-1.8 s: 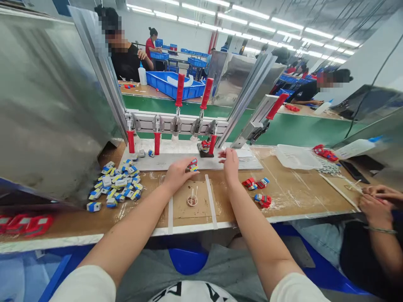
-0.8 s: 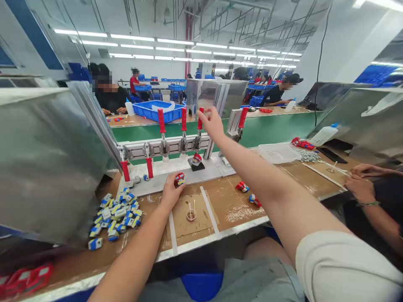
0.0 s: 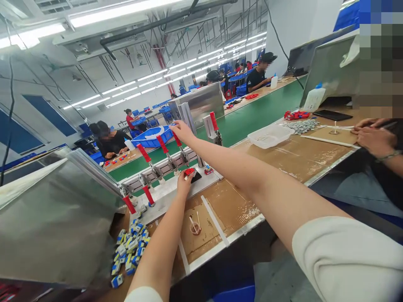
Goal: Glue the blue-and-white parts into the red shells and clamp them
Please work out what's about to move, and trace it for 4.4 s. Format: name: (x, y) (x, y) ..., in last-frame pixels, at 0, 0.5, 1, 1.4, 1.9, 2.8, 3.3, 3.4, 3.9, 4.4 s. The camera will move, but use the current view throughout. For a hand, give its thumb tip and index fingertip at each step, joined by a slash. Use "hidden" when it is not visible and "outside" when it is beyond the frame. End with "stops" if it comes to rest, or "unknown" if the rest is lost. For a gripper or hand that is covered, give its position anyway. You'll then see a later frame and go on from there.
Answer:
red-handled toggle clamp lever: (176, 137) (183, 150) (191, 164) (193, 164) (192, 171) stops
red plastic shell: outside outside outside outside outside outside outside outside (173, 230) (179, 198)
red plastic shell: outside outside outside outside outside outside outside outside (132, 271) (162, 234)
red plastic shell: hidden hidden hidden hidden hidden hidden hidden outside (134, 266) (159, 225)
thin glue applicator stick: (193, 222) (193, 222) (193, 222) (193, 222) (193, 222) (194, 229) (193, 227) (194, 226) (194, 225) (193, 214)
left hand: (192, 172)/(190, 169) (193, 171)/(190, 169) (194, 172)/(192, 169) (194, 173)/(192, 170) (187, 203)/(183, 193) (96, 294)/outside outside outside (177, 231)/(173, 224) (185, 200)/(181, 193)
right hand: (169, 126)/(171, 126) (176, 145)/(177, 149) (189, 177)/(188, 178) (193, 181)/(190, 182) (190, 188)/(191, 192) (189, 226)/(200, 221) (188, 225)/(200, 221) (189, 225)/(199, 220) (189, 226)/(198, 224) (189, 227)/(199, 225)

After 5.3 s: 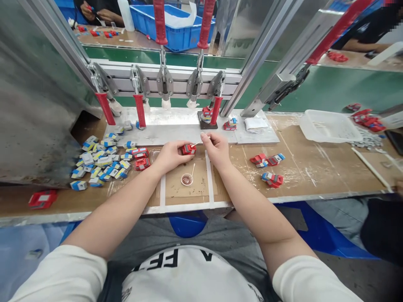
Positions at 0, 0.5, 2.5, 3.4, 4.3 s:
red plastic shell: (188, 149) (188, 149) hidden (185, 145) (176, 138)
blue-and-white plastic part: hidden hidden (126, 135) (195, 139) (181, 133)
thin glue applicator stick: (198, 143) (199, 144) (150, 135) (208, 140) hidden
left hand: (194, 157)/(195, 147) (193, 157)/(194, 149) (187, 145)/(184, 142) (194, 152)/(195, 133) (185, 138)/(186, 130)
right hand: (202, 133)/(208, 146) (200, 133)/(209, 146) (125, 138)/(125, 135) (196, 144)/(191, 137) unknown

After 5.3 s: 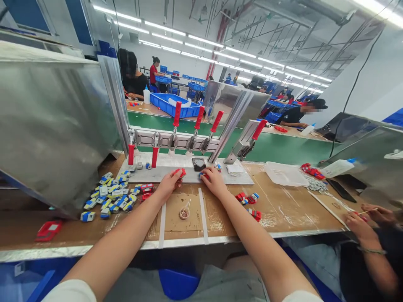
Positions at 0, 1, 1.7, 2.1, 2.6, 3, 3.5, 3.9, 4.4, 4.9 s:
red-handled toggle clamp lever: (217, 122) (218, 135) (212, 154) (212, 156) (207, 158) stops
red shell with blue-and-white insert: (203, 174) (226, 190) stops
red plastic shell: (179, 174) (202, 159) stops
red plastic shell: (145, 197) (145, 197) (145, 197) (145, 197) (147, 197) (149, 197) (187, 175) (185, 181) (184, 177) (185, 184)
thin glue applicator stick: hidden hidden (206, 159) (206, 162) (197, 185) (188, 209) (186, 209) (190, 205) (192, 200) (195, 186)
left hand: (183, 170)/(184, 171) (205, 161)/(202, 157) (204, 162)/(201, 158) (203, 163)/(202, 158) (191, 177)/(191, 169) (151, 191)/(155, 186) (190, 173)/(189, 170) (185, 169)/(185, 182) (191, 179)/(185, 176) (191, 190)/(190, 182)
right hand: (201, 178)/(201, 175) (222, 121)/(222, 134) (212, 155)/(214, 155) (207, 155)/(205, 159) (205, 161)/(206, 159) (186, 204)/(198, 207) (186, 208)/(191, 212) (186, 202)/(198, 204) (192, 191)/(203, 196) (198, 179)/(206, 188)

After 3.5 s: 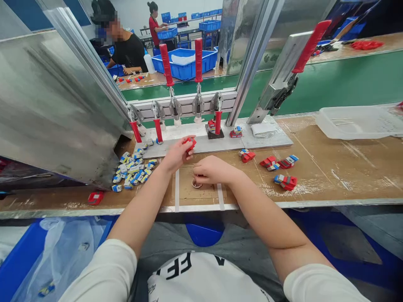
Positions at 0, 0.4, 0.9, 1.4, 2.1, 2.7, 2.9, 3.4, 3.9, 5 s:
red plastic shell: (190, 144) (191, 151) (190, 147) (194, 154) (196, 157) (195, 156) (194, 155) (194, 155) (196, 158) (194, 155)
thin glue applicator stick: (196, 179) (198, 175) (199, 170) (203, 155) (202, 151) (203, 152) (203, 152) (204, 151) (202, 152) hidden
left hand: (194, 141)/(195, 138) (191, 138)/(193, 152) (198, 148)/(194, 146) (201, 159)/(200, 151) (203, 163)/(203, 155) (203, 162)/(202, 155) (202, 161)/(201, 154) (202, 162)/(201, 154) (204, 164)/(203, 157) unknown
right hand: (195, 178)/(202, 181) (194, 172)/(207, 174) (198, 161)/(212, 165) (205, 147)/(217, 155) (206, 144)/(215, 152) (206, 145)/(216, 152) (207, 144)/(217, 151) (209, 143)/(218, 150) (206, 144)/(215, 152) (154, 162)/(150, 165)

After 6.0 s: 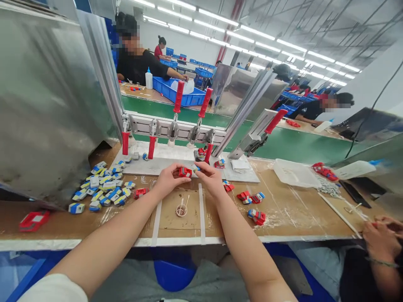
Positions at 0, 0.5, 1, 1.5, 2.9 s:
red-handled toggle clamp lever: (208, 153) (208, 153) (208, 153) (222, 146) (225, 116)
red plastic shell: (201, 154) (201, 154) (201, 154) (201, 154) (229, 171)
red plastic shell: (184, 172) (184, 172) (181, 168) (177, 166) (196, 157)
blue-and-white plastic part: (201, 151) (201, 151) (201, 151) (201, 151) (226, 170)
blue-and-white plastic part: (196, 169) (191, 169) (184, 166) (178, 164) (195, 155)
left hand: (191, 181)/(186, 170) (192, 179)/(189, 169) (189, 171)/(186, 160) (181, 166)/(179, 159) (203, 161)/(199, 151)
right hand: (195, 172)/(194, 165) (191, 171)/(188, 166) (191, 175)/(181, 167) (220, 145)/(226, 149) (225, 176)/(222, 165)

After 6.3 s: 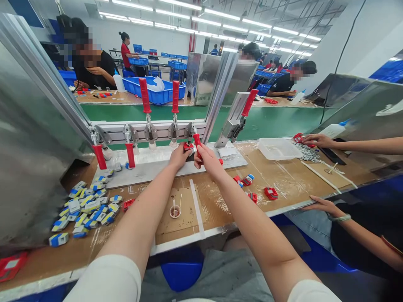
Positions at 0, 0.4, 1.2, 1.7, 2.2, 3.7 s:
right hand: (195, 146)/(196, 152) (197, 143)/(197, 151) (194, 151)/(189, 149) (206, 141)/(198, 145) (189, 167)/(190, 160) (199, 150)/(195, 141)

